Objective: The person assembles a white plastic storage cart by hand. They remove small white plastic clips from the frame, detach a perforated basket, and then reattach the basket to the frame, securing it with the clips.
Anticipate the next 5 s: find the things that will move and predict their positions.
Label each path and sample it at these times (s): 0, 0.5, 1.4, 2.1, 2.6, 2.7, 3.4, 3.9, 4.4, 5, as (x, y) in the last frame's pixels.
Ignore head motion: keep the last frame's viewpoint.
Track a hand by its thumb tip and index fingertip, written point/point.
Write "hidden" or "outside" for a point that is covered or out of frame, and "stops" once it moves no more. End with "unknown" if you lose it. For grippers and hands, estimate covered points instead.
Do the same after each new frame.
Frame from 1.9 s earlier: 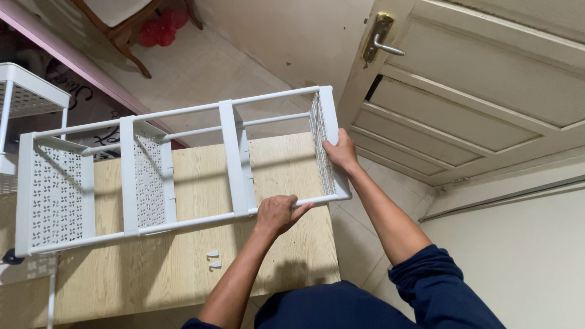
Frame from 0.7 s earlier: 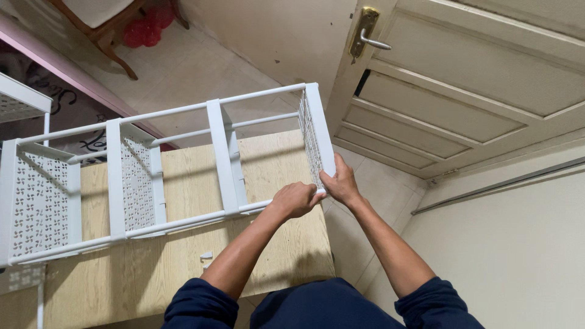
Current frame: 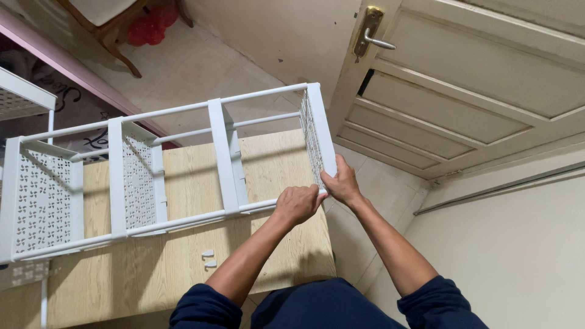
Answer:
white perforated basket: (317, 137) (316, 137) (317, 139) (318, 139) (319, 138) (320, 139) (320, 139) (323, 143) (329, 153) (337, 155)
left hand: (326, 196)/(309, 200) (325, 196)/(314, 197) (324, 198)/(313, 197) (330, 197)/(310, 207) (326, 199)/(310, 201) (327, 196)/(312, 198) (323, 202)/(309, 200) (304, 206)/(278, 215) (303, 202)/(273, 210) (315, 185)/(277, 192)
right hand: (323, 171)/(329, 158) (319, 170)/(328, 164) (320, 171)/(326, 161) (325, 173)/(328, 160) (326, 174)/(329, 156) (325, 174)/(329, 155) (324, 171)/(332, 154) (335, 188)/(334, 193) (344, 179)/(340, 189) (366, 158)/(351, 167)

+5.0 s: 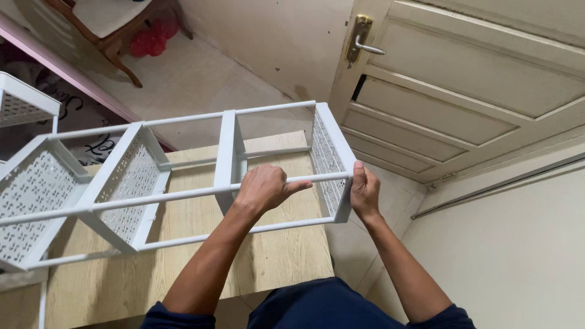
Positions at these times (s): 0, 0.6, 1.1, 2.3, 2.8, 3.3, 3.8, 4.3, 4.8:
white plastic storage cart frame: (165, 183) (157, 193) (155, 187) (154, 167) stops
white perforated basket: (332, 161) (330, 170) (331, 165) (325, 139) (323, 137) stops
left hand: (310, 190)/(273, 197) (300, 163)/(264, 174) (291, 156)/(279, 141) (294, 177)/(266, 188) (320, 176)/(303, 173) (326, 175)/(305, 174) (328, 173)/(309, 171) (316, 162)/(304, 171) (309, 174)/(306, 174)
right hand: (360, 163)/(346, 173) (353, 145)/(341, 159) (340, 164)/(337, 171) (325, 122)/(331, 129) (316, 144)/(328, 127) (323, 146)/(326, 122) stops

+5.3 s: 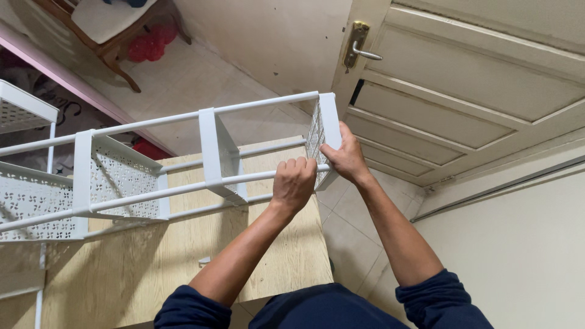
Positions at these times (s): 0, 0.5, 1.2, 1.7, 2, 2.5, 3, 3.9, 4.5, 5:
left hand: (309, 168)/(307, 173) (310, 171)/(308, 176) (313, 173)/(309, 176) (311, 172)/(307, 177) (316, 179)/(309, 182) (315, 172)/(311, 174) (314, 172)/(311, 175) (318, 170)/(313, 176) (322, 180)/(314, 181) (321, 173)/(315, 176)
right hand: (322, 145)/(325, 125) (323, 148)/(326, 123) (328, 135)/(325, 144) (330, 134)/(328, 143) (329, 135)/(328, 144) (329, 137)/(333, 148) (323, 145)/(329, 149) (327, 141)/(325, 147) stops

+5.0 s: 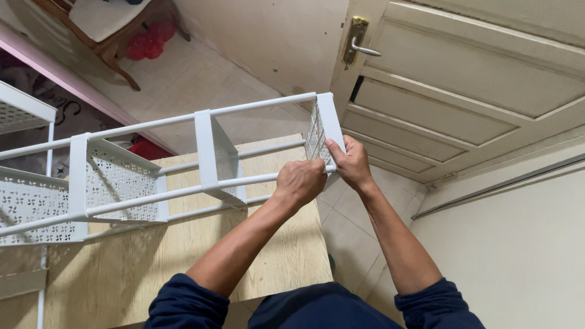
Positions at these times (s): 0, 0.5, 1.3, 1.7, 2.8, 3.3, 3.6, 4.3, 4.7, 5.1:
white perforated basket: (324, 139) (325, 138) (329, 138) (329, 136) (327, 144) (326, 144) (329, 149) (329, 152) stops
left hand: (320, 172)/(314, 176) (321, 173)/(315, 172) (269, 173)/(262, 178) (278, 176)/(251, 188) (231, 190)/(200, 185) (231, 191)/(204, 178) (227, 190)/(203, 174) (229, 184)/(205, 168) (232, 193)/(218, 180) (231, 189)/(219, 182)
right hand: (328, 140)/(326, 145) (331, 140)/(327, 144) (341, 158)/(335, 147) (341, 158)/(336, 159) (340, 152)/(334, 157) (339, 151)/(331, 152) (337, 150)/(330, 142) (331, 163)/(326, 163) (330, 154)/(324, 155) (328, 142)/(322, 150)

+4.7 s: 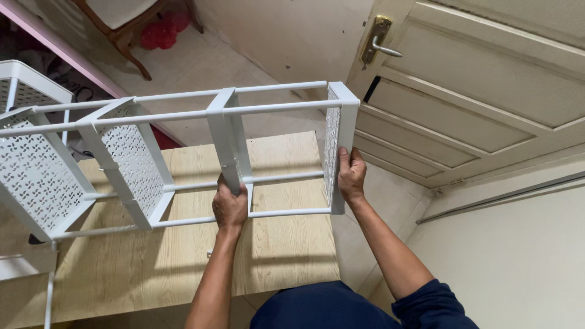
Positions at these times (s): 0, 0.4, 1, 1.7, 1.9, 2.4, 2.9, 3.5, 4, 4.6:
white plastic storage cart frame: (166, 157) (170, 165) (176, 169) (175, 170) stops
white perforated basket: (341, 146) (337, 149) (330, 146) stops
left hand: (241, 185)/(227, 171) (240, 180)/(228, 173) (240, 170)/(227, 168) (245, 164)/(220, 149) (298, 183)/(289, 172) (330, 203)/(320, 200) (322, 198)/(318, 200) (322, 204)/(318, 204) (319, 198)/(318, 200) (322, 203)/(317, 206)
right hand: (343, 150)/(336, 150) (341, 137)/(334, 145) (332, 129)/(329, 139) (329, 151)/(330, 154) (330, 160)/(332, 168) (330, 162)/(336, 175) (330, 163)/(334, 173) (329, 162)/(335, 174) stops

